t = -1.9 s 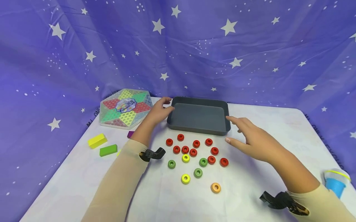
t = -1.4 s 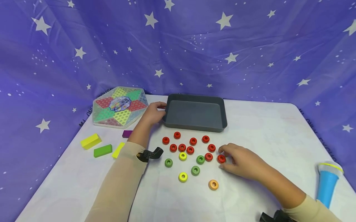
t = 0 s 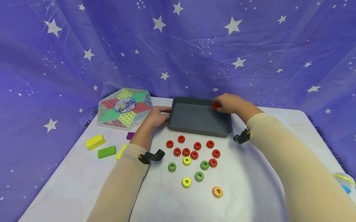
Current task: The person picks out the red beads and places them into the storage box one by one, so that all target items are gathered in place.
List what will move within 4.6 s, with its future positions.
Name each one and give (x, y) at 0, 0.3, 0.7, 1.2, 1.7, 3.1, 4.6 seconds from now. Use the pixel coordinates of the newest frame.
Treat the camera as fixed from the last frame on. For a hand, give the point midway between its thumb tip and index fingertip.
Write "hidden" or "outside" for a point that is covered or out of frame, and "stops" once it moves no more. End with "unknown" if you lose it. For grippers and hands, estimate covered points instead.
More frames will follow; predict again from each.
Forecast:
red ring bead: (216, 154) (216, 154) (216, 154) (216, 154) (219, 151) (204, 107) (204, 108)
right hand: (217, 108) (216, 110) (218, 103) (222, 141) (220, 155) (206, 109) (216, 162)

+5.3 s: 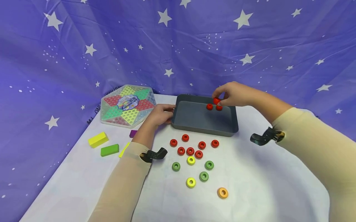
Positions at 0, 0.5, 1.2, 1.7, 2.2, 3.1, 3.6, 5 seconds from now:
red ring bead: (217, 101) (201, 101) (200, 105) stops
red ring bead: (215, 144) (215, 144) (215, 144) (215, 144) (216, 143) (208, 107) (193, 99) (191, 104)
right hand: (219, 103) (202, 102) (201, 102) (211, 122) (216, 147) (209, 110) (193, 101) (203, 131)

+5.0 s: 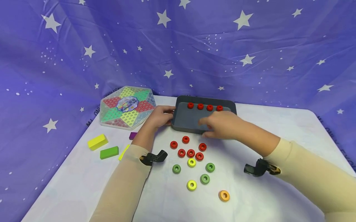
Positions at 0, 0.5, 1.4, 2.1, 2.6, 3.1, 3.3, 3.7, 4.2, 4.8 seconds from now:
red ring bead: (202, 147) (203, 147) (190, 104) (183, 103) (181, 105) stops
red ring bead: (199, 157) (199, 157) (199, 157) (199, 157) (199, 157) (199, 157) (199, 157) (200, 156) (212, 128) (193, 108)
right hand: (203, 133) (204, 151) (191, 105) (185, 106) (183, 105) (192, 120) (197, 139) (203, 160) (215, 132) (195, 110)

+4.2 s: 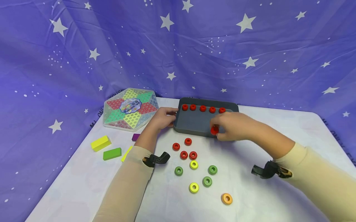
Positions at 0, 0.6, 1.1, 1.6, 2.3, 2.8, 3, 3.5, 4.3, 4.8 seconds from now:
red ring bead: (215, 130) (196, 109) (188, 112) (189, 114) stops
red ring bead: (193, 155) (193, 155) (193, 155) (193, 155) (193, 155) (193, 155) (193, 155) (197, 156) (221, 121) (209, 108)
right hand: (217, 134) (197, 112) (190, 114) (191, 116) (195, 109) (201, 148) (197, 159) (199, 159) (223, 123) (211, 110)

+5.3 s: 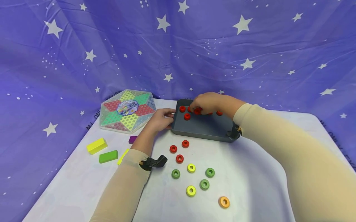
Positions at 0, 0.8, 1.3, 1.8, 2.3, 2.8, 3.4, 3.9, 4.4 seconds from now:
red ring bead: (185, 144) (185, 144) (185, 144) (186, 145) (191, 146) (211, 132) (215, 114) (207, 114) (208, 116)
right hand: (199, 113) (198, 114) (197, 141) (186, 151) (191, 150) (212, 136) (218, 117) (210, 116) (210, 119)

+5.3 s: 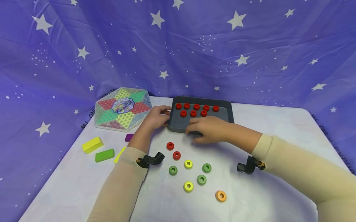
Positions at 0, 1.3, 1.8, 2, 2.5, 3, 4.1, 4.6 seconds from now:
red ring bead: (176, 155) (193, 138) (209, 112) (213, 108) (212, 113) stops
right hand: (191, 141) (194, 142) (210, 115) (215, 110) (214, 114) (215, 114) (174, 146) (170, 151)

